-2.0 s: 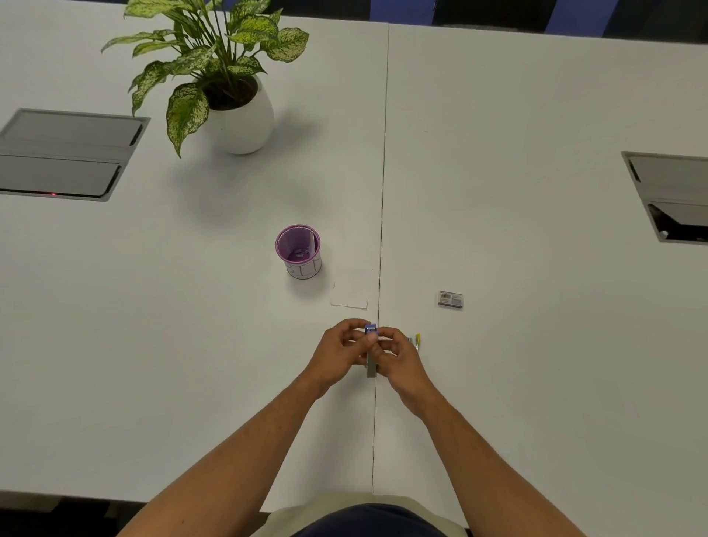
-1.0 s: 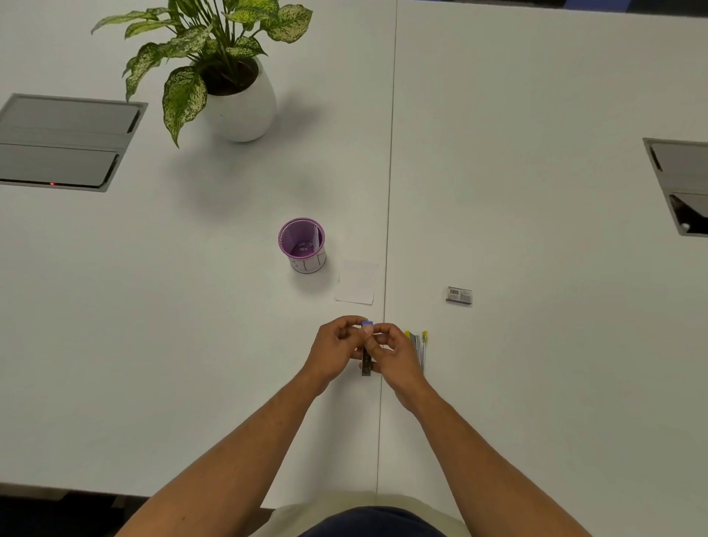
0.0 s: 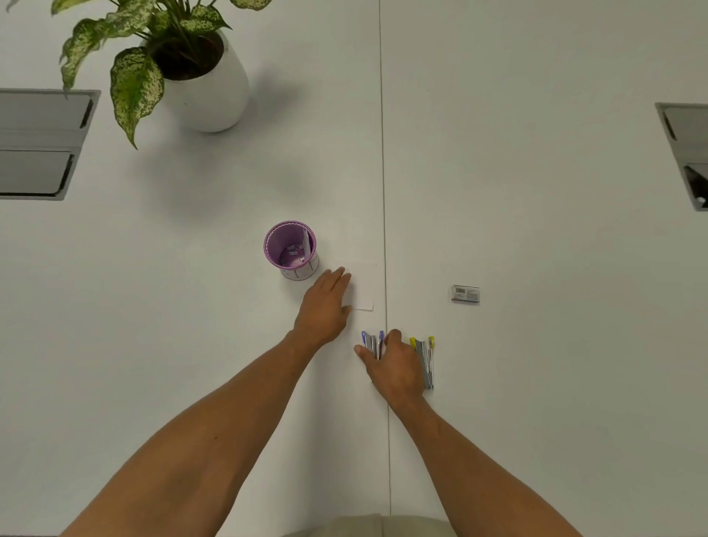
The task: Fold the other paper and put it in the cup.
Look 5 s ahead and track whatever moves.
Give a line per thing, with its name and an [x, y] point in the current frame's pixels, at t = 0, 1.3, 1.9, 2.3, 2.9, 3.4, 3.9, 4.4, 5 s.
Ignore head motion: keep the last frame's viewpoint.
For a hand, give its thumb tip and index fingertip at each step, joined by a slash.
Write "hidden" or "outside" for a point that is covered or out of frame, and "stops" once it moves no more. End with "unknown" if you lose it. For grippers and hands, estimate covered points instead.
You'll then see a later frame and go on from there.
blue and silver stapler: [375, 351] [376, 372] stops
small white paper: [356, 289] [389, 351] [399, 357] [399, 356] [400, 350] [403, 353] [404, 357] [401, 360] [398, 365]
left hand: [349, 304]/[344, 272] [384, 318]/[388, 326] [385, 336]/[391, 342] [393, 340]/[393, 339] [387, 333]/[392, 335] [392, 336]/[397, 340] stops
right hand: [359, 344]/[386, 347] [399, 328]/[393, 324] [418, 334]/[407, 332] [413, 340]/[412, 329] [426, 338]/[412, 328] [425, 344]/[407, 334] [422, 337]/[409, 333] [416, 337]/[413, 330] [407, 341]/[407, 331]

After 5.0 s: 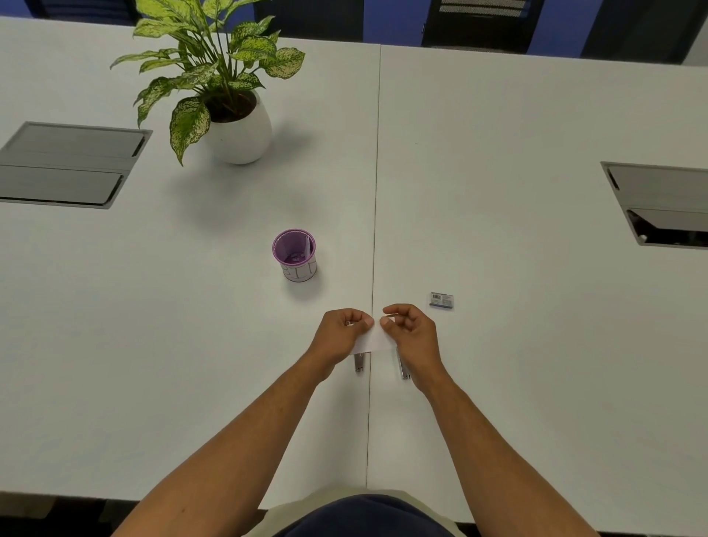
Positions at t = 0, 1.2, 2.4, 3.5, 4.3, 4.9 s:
blue and silver stapler: [358, 360] [360, 348] [371, 343] [366, 350] [366, 349] [362, 354]
small white paper: [375, 338] [337, 325] [348, 319] [360, 322] [363, 322] [357, 321]
left hand: [370, 318]/[373, 323] [315, 320]/[318, 323] [328, 317]/[328, 317] [339, 320]/[337, 316] [344, 322]/[343, 320] [337, 322]/[336, 319]
right hand: [384, 320]/[384, 311] [364, 334]/[372, 337] [368, 340]/[368, 329] [360, 339]/[355, 340] [359, 336]/[352, 344] [353, 343]/[353, 347]

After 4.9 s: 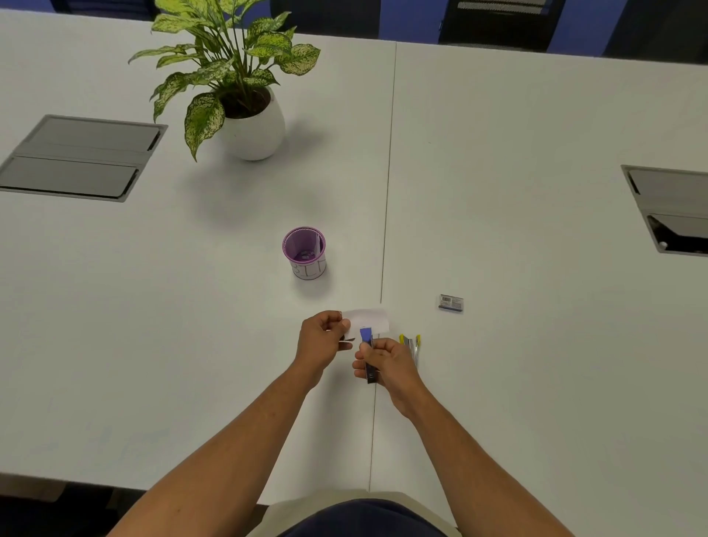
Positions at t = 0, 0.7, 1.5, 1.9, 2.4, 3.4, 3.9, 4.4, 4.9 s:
small white paper: [365, 321] [347, 319] [353, 331] [360, 335] [369, 341] [371, 341] [361, 331] [349, 286] [316, 241]
left hand: [345, 321]/[343, 318] [328, 318]/[331, 312] [330, 332]/[338, 325] [340, 321]/[347, 318] [349, 331]/[354, 327] [358, 341]/[361, 330] [348, 328]/[345, 327] [305, 280]/[302, 275] [291, 249]/[284, 234]
right hand: [360, 343]/[360, 347] [355, 344]/[367, 347] [367, 326]/[369, 324] [376, 334]/[378, 319] [381, 337]/[384, 332] [379, 343]/[373, 330] [369, 333]/[368, 320] [360, 289]/[363, 281] [326, 234]/[325, 232]

